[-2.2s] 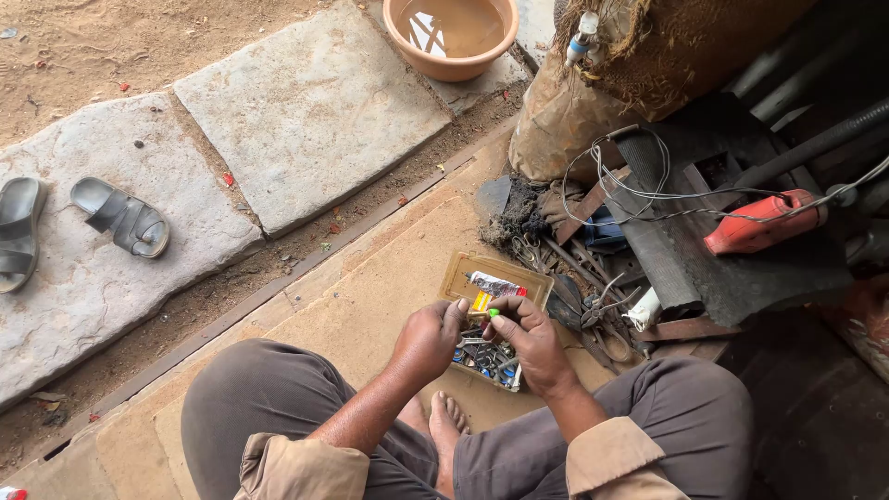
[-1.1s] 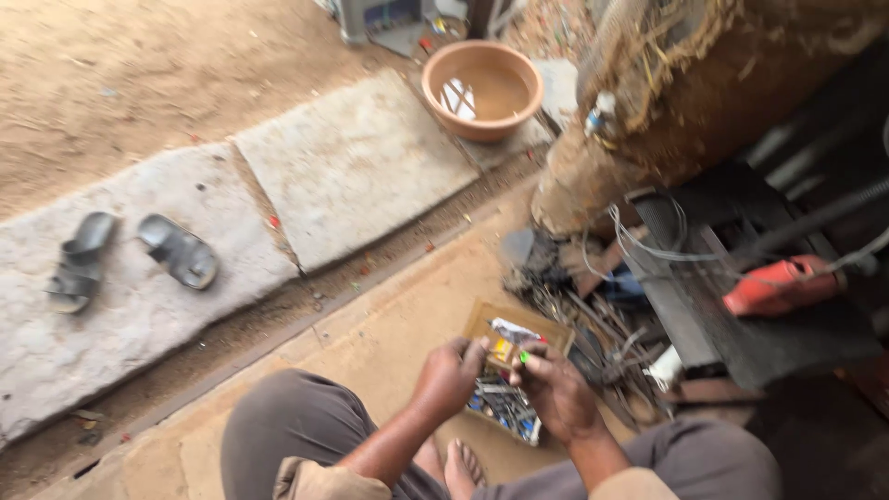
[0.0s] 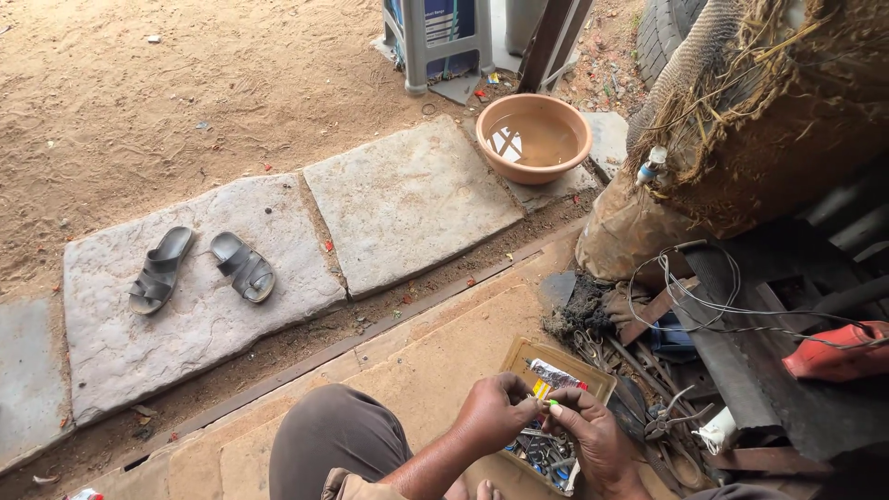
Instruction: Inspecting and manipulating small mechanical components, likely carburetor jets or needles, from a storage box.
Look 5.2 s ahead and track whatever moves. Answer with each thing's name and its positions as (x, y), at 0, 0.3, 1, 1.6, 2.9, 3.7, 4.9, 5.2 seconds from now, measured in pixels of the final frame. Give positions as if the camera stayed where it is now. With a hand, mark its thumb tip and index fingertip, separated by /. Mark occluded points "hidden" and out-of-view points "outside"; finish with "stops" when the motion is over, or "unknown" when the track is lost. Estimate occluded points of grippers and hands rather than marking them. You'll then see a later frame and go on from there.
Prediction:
right hand: (557, 408)/(549, 399) (556, 408)/(546, 402) (561, 407)/(547, 416) (563, 401)/(546, 421) (554, 401)/(541, 413) (549, 399)/(536, 401) (554, 397)/(539, 416) (554, 400)/(541, 415)

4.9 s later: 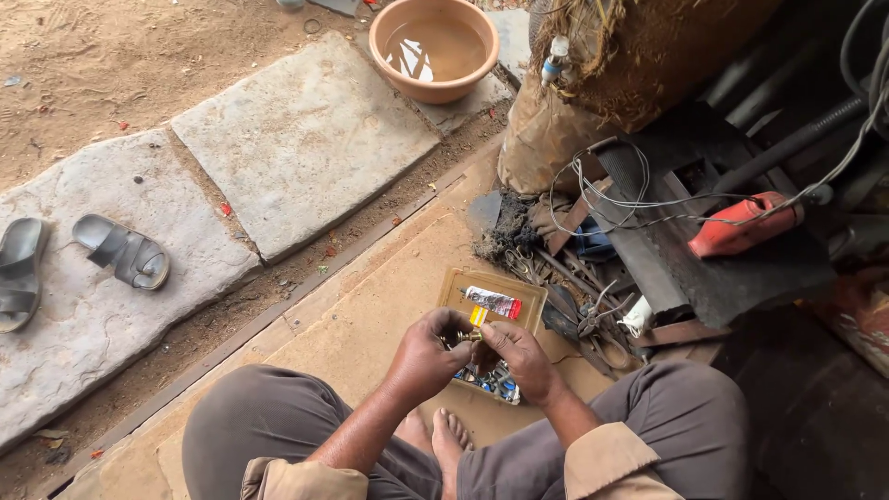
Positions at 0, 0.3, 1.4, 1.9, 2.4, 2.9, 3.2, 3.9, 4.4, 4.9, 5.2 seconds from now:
left hand: (469, 346)/(463, 332) (472, 347)/(467, 329) (469, 334)/(467, 326) (469, 336)/(469, 328) (470, 334)/(470, 326) (466, 333)/(466, 328) (468, 337)/(468, 339) (449, 317)/(441, 305) (450, 319)/(436, 305) (462, 327)/(450, 312) (458, 328)/(456, 311)
right hand: (489, 329)/(478, 350) (489, 332)/(479, 349) (480, 344)/(476, 326) (479, 347)/(478, 322) (478, 341)/(478, 328) (478, 341)/(478, 330) (474, 346)/(476, 334) (480, 359)/(468, 303) (478, 358)/(468, 308) (467, 349)/(465, 335) (474, 347)/(468, 334)

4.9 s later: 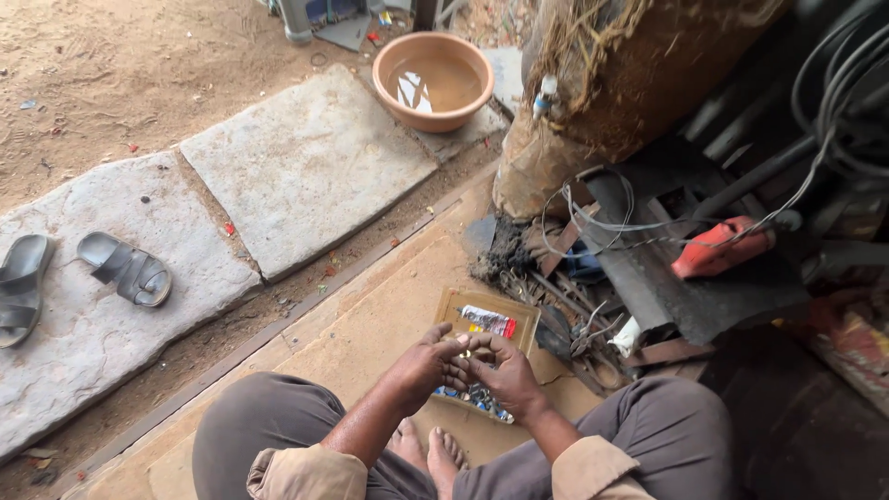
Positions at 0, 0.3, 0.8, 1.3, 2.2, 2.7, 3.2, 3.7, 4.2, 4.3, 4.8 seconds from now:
left hand: (462, 340)/(451, 327) (459, 340)/(457, 325) (460, 344)/(474, 328) (445, 337)/(464, 316) (439, 340)/(460, 314) (427, 335)/(451, 309) (432, 330)/(452, 306) (473, 353)/(473, 349) (475, 355)/(468, 354) (477, 355)/(471, 347) (460, 355)/(470, 346)
right hand: (467, 362)/(465, 348) (474, 359)/(468, 347) (487, 360)/(480, 356) (473, 371)/(476, 349) (460, 357)/(460, 344) (451, 366)/(450, 342) (455, 359)/(452, 335) (475, 367)/(468, 346) (489, 366)/(481, 350) (492, 361)/(485, 346) (481, 360)/(479, 343)

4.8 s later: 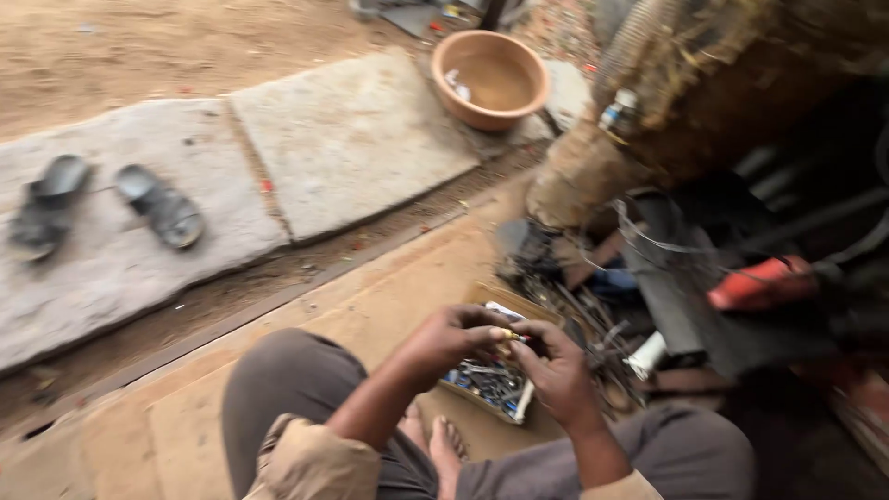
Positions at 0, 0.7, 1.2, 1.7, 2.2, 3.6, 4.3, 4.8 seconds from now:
right hand: (519, 346)/(518, 330) (510, 348)/(522, 331) (507, 349)/(517, 331) (501, 352)/(510, 326) (502, 353)/(507, 325) (517, 352)/(518, 339) stops

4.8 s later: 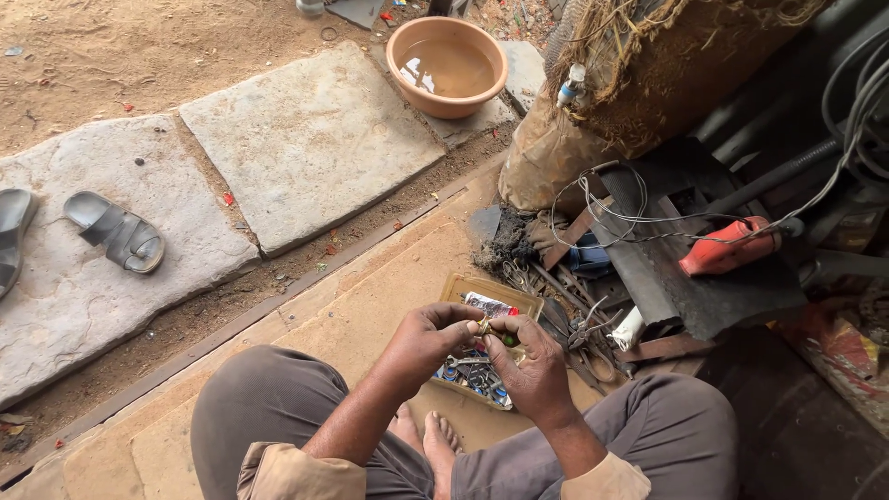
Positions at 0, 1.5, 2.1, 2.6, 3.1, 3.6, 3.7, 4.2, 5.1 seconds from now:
small brass valve stem: (485, 326) (490, 330) (492, 326) (487, 329) (469, 309) (445, 280) (426, 286) (453, 323) (474, 324)
green plastic valve cap: (508, 339) (510, 342) (510, 338) (511, 352) (482, 313) (453, 271) (427, 273) (480, 322) (490, 321)
left hand: (469, 325)/(480, 316) (482, 330)/(485, 326) (487, 326)/(486, 328) (480, 331)/(481, 328) (458, 306)/(461, 304) (435, 287)/(440, 288) (434, 293)/(432, 287) (458, 335)/(450, 320) (478, 335)/(475, 316)
right hand: (488, 338)/(495, 327) (492, 339)/(497, 329) (494, 333)/(498, 323) (490, 334)/(492, 327) (530, 302)/(522, 296) (496, 330)/(492, 334) (492, 338)/(490, 342) (497, 321)/(485, 315) (500, 324)/(491, 315)

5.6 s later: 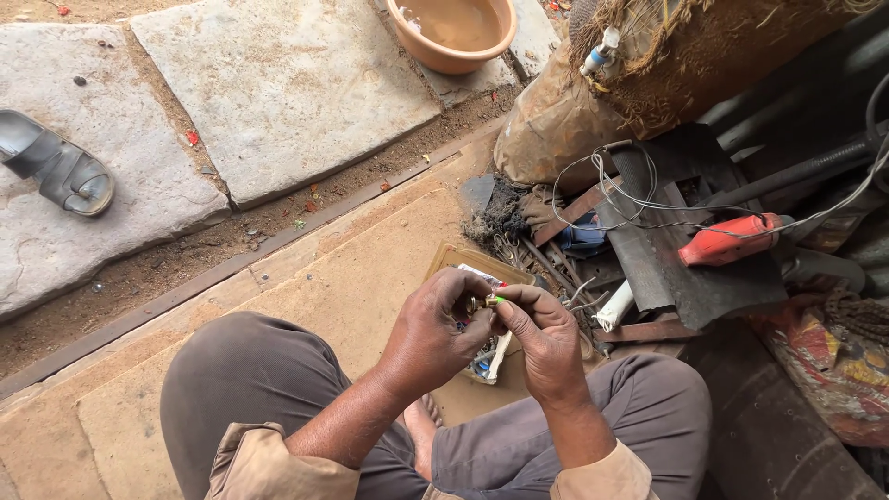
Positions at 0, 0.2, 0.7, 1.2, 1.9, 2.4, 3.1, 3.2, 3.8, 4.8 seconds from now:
right hand: (506, 308)/(499, 293) (507, 309)/(500, 293) (512, 306)/(500, 300) (511, 305)/(500, 302) (507, 303)/(495, 303) (515, 307)/(500, 309) (509, 317)/(502, 307) (509, 314)/(499, 309) stops

